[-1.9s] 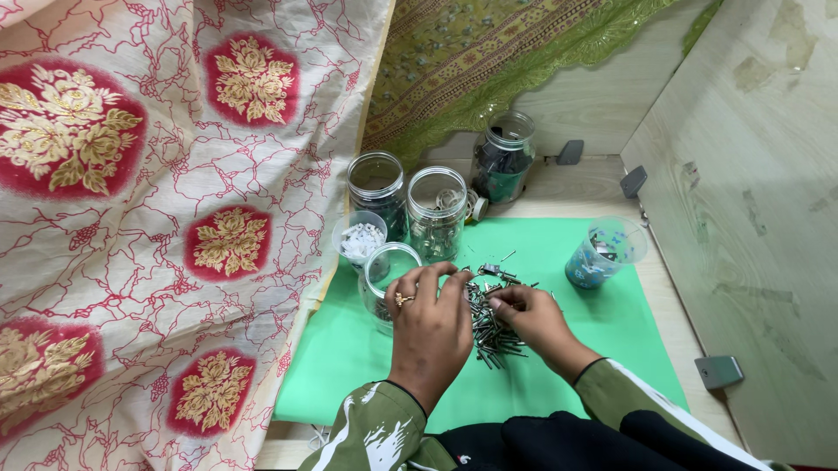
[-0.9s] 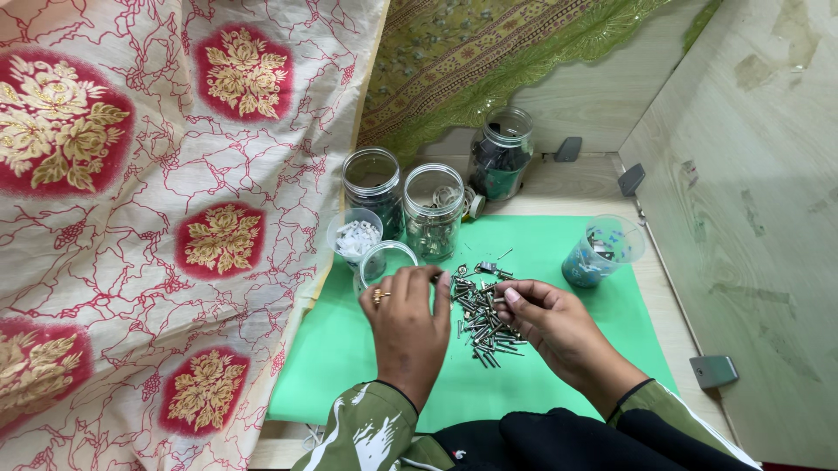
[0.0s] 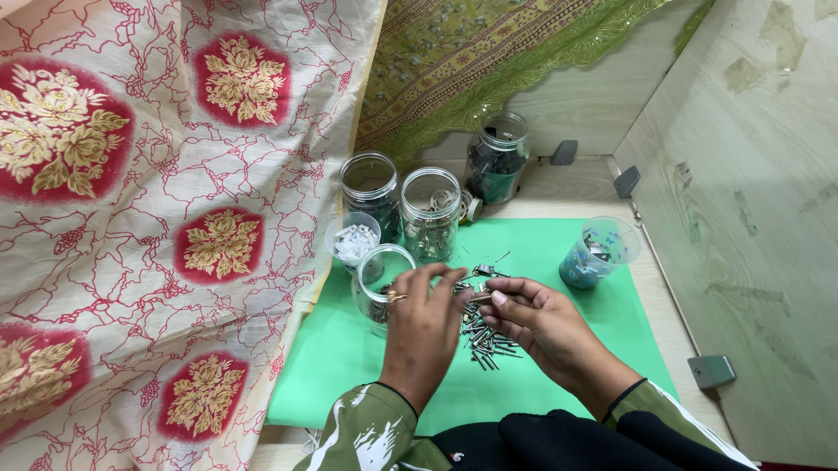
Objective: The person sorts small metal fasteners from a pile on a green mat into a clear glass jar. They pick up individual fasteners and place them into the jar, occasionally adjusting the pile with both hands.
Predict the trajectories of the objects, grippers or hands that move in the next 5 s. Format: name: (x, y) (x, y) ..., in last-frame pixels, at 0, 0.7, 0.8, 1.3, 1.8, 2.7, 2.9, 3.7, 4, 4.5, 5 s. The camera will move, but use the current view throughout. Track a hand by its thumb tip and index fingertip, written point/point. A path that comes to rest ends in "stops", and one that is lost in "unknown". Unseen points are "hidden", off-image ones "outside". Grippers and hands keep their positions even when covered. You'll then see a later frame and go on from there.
pile of metal screws and fasteners: (484, 323) (484, 323) (484, 323) (484, 323) (501, 323) (489, 285) (485, 285) (491, 291) (501, 306) (504, 303) (491, 304)
small bunch of metal screws: (483, 297) (454, 282) (435, 272) hidden hidden hidden hidden hidden hidden hidden hidden
left hand: (466, 295)/(460, 272) (448, 293)/(451, 277) (429, 285)/(434, 266) (406, 281)/(398, 265) (462, 319)/(472, 301) (480, 341)/(465, 294) (474, 330)/(464, 288) (482, 330)/(474, 299) (481, 312)/(495, 289) (479, 294)/(484, 281) (479, 293)/(484, 273)
right hand: (500, 295)/(486, 285) (500, 300)/(491, 290) (507, 306)/(504, 297) (509, 388)/(554, 313) (507, 354)/(541, 310) (489, 326)/(529, 274) (512, 289)/(517, 278) (511, 285)/(504, 277) (499, 288)/(504, 285) (505, 284)/(506, 282) (533, 286)/(526, 290)

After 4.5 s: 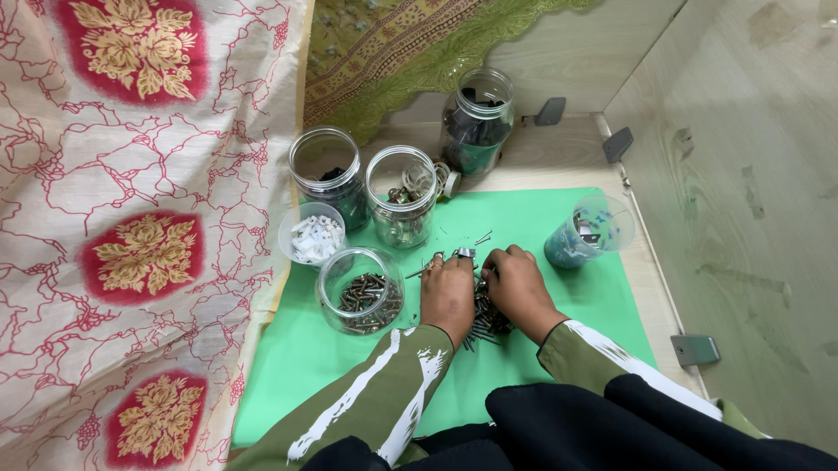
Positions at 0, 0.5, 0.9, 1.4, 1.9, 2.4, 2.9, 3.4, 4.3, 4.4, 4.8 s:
pile of metal screws and fasteners: (484, 307) (469, 318) stops
handful of brass and steel fasteners: hidden (500, 290) (497, 301) (500, 303) (500, 313) (495, 319) (490, 327) (484, 329) (497, 333) (494, 333) hidden
left hand: (459, 283)/(464, 268) (459, 283)/(464, 261) (457, 285)/(464, 260) (472, 304)/(475, 264) (407, 271)/(397, 247) (364, 289)/(349, 256) (371, 301)/(359, 263) (469, 344)/(477, 321) (362, 299)/(353, 279) (364, 302)/(354, 281) (473, 347)/(473, 318)
right hand: (487, 271)/(488, 268) (518, 280)/(510, 284) (520, 299)/(512, 301) (529, 288)/(523, 302) (516, 308)/(505, 317) (508, 314)/(494, 317) (500, 324)/(490, 312) (499, 323)/(478, 322) (490, 331)/(480, 314) (488, 329)/(478, 316) (494, 310)/(478, 309)

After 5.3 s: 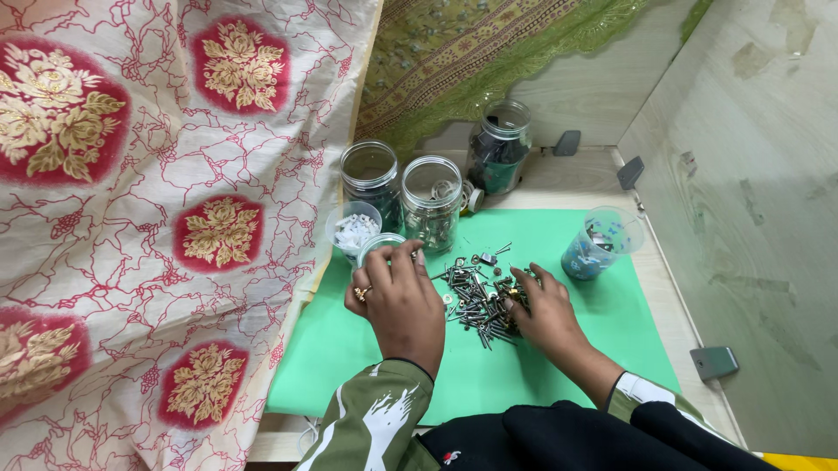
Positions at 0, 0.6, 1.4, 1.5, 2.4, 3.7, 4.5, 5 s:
small bunch of metal screws: hidden hidden hidden hidden (527, 300) (513, 294) (512, 294) (509, 302)
left hand: (419, 261)/(417, 243) (419, 265)/(416, 244) (442, 277)/(443, 252) (443, 277)/(444, 252) (452, 286)/(457, 259) (458, 270)/(460, 256) (430, 266)/(429, 250) (501, 304)/(500, 295)
right hand: (508, 302)/(515, 268) (516, 307)/(507, 289) (526, 312)/(523, 297) (526, 314)/(527, 299) (529, 302)/(534, 299) (526, 289)/(513, 288) (526, 289)/(512, 285) (521, 300)/(507, 298)

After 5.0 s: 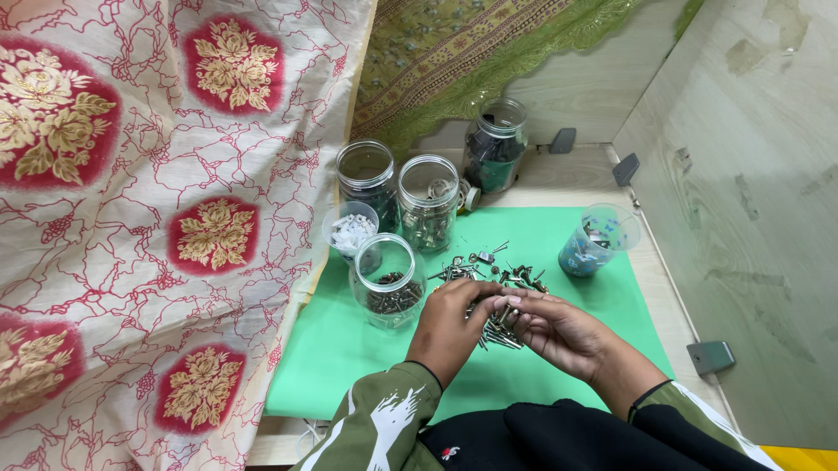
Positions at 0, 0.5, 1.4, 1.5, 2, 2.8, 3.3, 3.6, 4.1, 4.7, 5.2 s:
small bunch of metal screws: (507, 300) (508, 304) (505, 299) (506, 299) (510, 294) (511, 292) (506, 291) (501, 287) (497, 286) hidden hidden
left hand: (499, 302)/(498, 293) (442, 271)/(450, 244) (466, 278)/(469, 260) (483, 285)/(485, 270) (506, 307)/(501, 287) (446, 268)/(442, 244) (407, 267)/(401, 242) (409, 276)/(405, 246) (474, 281)/(479, 262) (455, 268)/(456, 240) (400, 279)/(402, 254)
right hand: (518, 298)/(505, 295) (520, 295)/(504, 289) (519, 290)/(502, 287) (518, 289)/(501, 286) (520, 286)/(507, 285) (524, 282)/(510, 288) (523, 288)/(512, 284) (519, 296)/(504, 282) (517, 291)/(508, 280) (511, 298)/(510, 289) (502, 342)/(542, 293)

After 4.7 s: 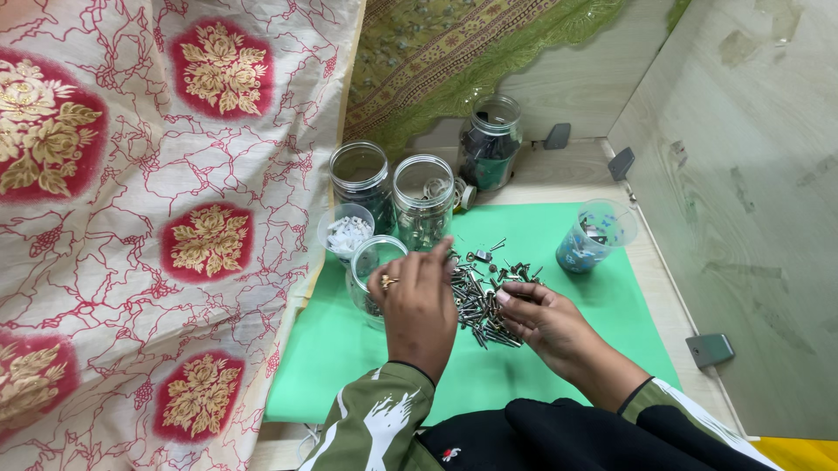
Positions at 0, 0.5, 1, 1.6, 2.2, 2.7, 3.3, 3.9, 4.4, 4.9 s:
left hand: (448, 269)/(449, 241) (394, 281)/(396, 256) (405, 281)/(408, 252) (447, 301)/(462, 275) (511, 326)/(508, 301) (443, 298)/(453, 263) (399, 279)/(396, 263) (425, 273)/(428, 245) (469, 298)/(474, 266) (484, 298)/(486, 270)
right hand: (507, 297)/(505, 288) (499, 340)/(538, 290) (504, 326)/(524, 317) (534, 308)/(530, 299) (520, 303)/(510, 299) (518, 289)/(517, 268) (520, 288)/(515, 276) (526, 295)/(525, 284) (531, 291)/(529, 284) (525, 284)/(526, 280)

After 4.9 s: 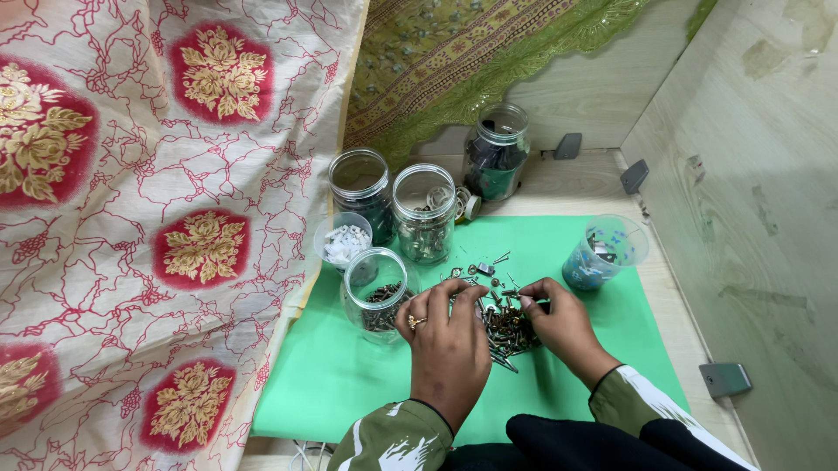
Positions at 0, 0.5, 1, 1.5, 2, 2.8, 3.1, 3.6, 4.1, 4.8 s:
small bunch of metal screws: (521, 298) (498, 305) (485, 311) (489, 315) (492, 314) hidden hidden hidden hidden hidden
left hand: (477, 319)/(481, 291) (490, 315)/(494, 301) (475, 317)/(484, 297) (409, 292)/(417, 258) (416, 300)/(418, 264) (397, 305)/(406, 267) (409, 307)/(409, 273) (444, 343)/(444, 306) (449, 334)/(451, 301) (490, 336)/(488, 313)
right hand: (526, 302)/(527, 298) (507, 317)/(497, 308) (496, 320)/(491, 311) (502, 317)/(496, 312) (503, 318)/(496, 315) (521, 322)/(526, 285) (513, 329)/(512, 306) (517, 327)/(516, 310) (525, 327)/(520, 308) (513, 312)/(513, 293)

